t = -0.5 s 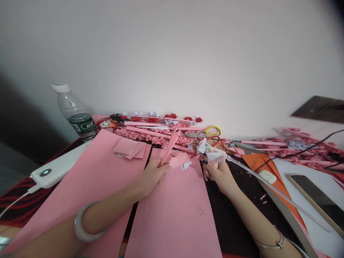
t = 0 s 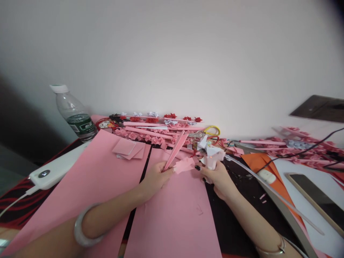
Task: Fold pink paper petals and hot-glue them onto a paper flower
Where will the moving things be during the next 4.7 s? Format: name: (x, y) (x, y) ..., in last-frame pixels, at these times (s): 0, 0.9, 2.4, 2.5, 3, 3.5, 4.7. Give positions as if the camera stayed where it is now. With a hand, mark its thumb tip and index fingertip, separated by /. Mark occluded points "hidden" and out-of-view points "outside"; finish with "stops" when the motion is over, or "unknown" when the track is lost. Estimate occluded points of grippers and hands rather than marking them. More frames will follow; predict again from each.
pink hot glue gun: (211, 153) (250, 145) (199, 160) (199, 160) (199, 159) (199, 161) (197, 163)
left hand: (177, 168)/(168, 175) (175, 161)/(175, 166) (172, 163)/(172, 170) (172, 163)/(172, 170) (174, 162)/(172, 172) (173, 162)/(173, 172) (172, 161)/(170, 169)
right hand: (197, 165)/(200, 163) (232, 150)/(237, 152) (197, 169)/(202, 183) (197, 169)/(202, 182) (197, 168)/(201, 180) (197, 170)/(201, 183) (196, 174)/(202, 189)

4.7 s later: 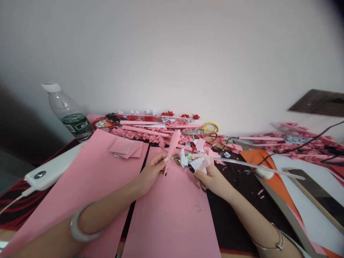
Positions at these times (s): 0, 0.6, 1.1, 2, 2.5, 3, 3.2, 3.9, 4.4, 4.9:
pink hot glue gun: (195, 161) (192, 164) (193, 163) (198, 156) (195, 159) (193, 162) (193, 163) (191, 167) (192, 164) (197, 158)
right hand: (194, 171)/(200, 186) (193, 175)/(199, 187) (193, 173)/(199, 186) (196, 166)/(200, 177) (194, 170)/(199, 183) (193, 173)/(200, 186) (194, 173)/(200, 186) (192, 178)/(196, 184) (194, 175)/(200, 186) (195, 168)/(200, 180)

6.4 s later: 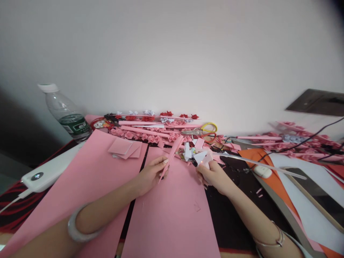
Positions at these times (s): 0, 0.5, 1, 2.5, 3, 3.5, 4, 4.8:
pink hot glue gun: (198, 156) (196, 157) (203, 151) (196, 157) (203, 151) (203, 151) (198, 156) (215, 149)
right hand: (196, 165)/(201, 177) (195, 168)/(200, 180) (199, 160)/(203, 172) (195, 167)/(200, 178) (199, 160)/(201, 172) (198, 160)/(202, 172) (196, 164)/(200, 177) (219, 158)/(222, 149)

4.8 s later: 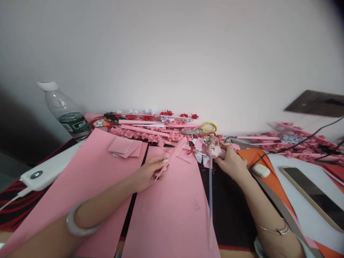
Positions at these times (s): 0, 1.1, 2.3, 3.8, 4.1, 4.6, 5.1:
folded pink paper strip: (172, 157) (174, 180) (177, 170) (178, 169) (178, 169) (176, 168) (168, 174)
left hand: (169, 162)/(164, 168) (176, 180)/(166, 183) (171, 169)/(172, 172) (170, 170)/(172, 173) (170, 169)/(172, 173) (172, 170)/(172, 168) (177, 176)/(179, 175)
right hand: (218, 157)/(221, 149) (193, 173)/(189, 176) (196, 169)/(193, 173) (193, 169)/(191, 169) (194, 168)/(192, 171) (195, 168)/(192, 171) (191, 175)/(187, 177)

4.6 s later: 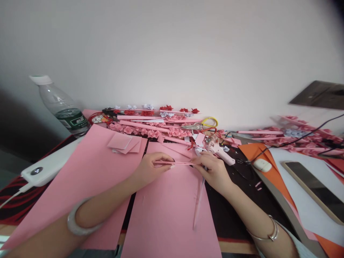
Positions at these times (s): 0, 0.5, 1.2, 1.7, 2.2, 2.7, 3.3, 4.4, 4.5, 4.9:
folded pink paper strip: (175, 163) (167, 169) (165, 175) (166, 174) (169, 173) (173, 170) (176, 169) (169, 183) (166, 186) (170, 167)
left hand: (171, 165)/(172, 163) (176, 171)/(178, 170) (177, 175)/(175, 179) (178, 176)/(175, 181) (176, 174)/(177, 178) (174, 172)/(172, 175) (172, 171)/(170, 173) (173, 162)/(177, 173) (180, 174)/(177, 184) (175, 165)/(167, 171)
right hand: (195, 163)/(192, 166) (191, 170)/(186, 172) (189, 173)/(184, 176) (189, 173)/(186, 176) (190, 171)/(187, 174) (193, 168)/(189, 170) (196, 165)/(192, 167) (194, 170)/(186, 172) (189, 174)/(181, 176) (211, 150)/(208, 151)

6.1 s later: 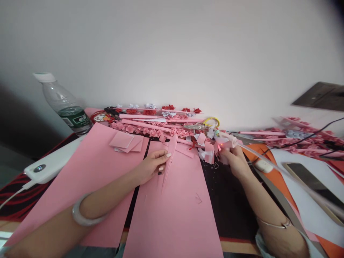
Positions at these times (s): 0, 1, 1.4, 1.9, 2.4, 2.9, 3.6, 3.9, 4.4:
pink hot glue gun: (223, 140) (202, 157) (202, 157) (199, 159) (198, 161) (196, 164) (194, 166) (194, 167) (193, 169)
left hand: (172, 156)/(164, 161) (173, 155)/(166, 163) (171, 154)/(166, 162) (172, 154)/(166, 163) (171, 153)/(167, 162) (170, 153)/(165, 161) (169, 150)/(164, 159) stops
right hand: (219, 150)/(218, 149) (203, 171)/(203, 168) (204, 172)/(201, 167) (203, 174)/(199, 169) (201, 175)/(195, 169) (201, 177)/(193, 172) (202, 181)/(190, 176) (202, 182)/(191, 177) (203, 184)/(193, 180)

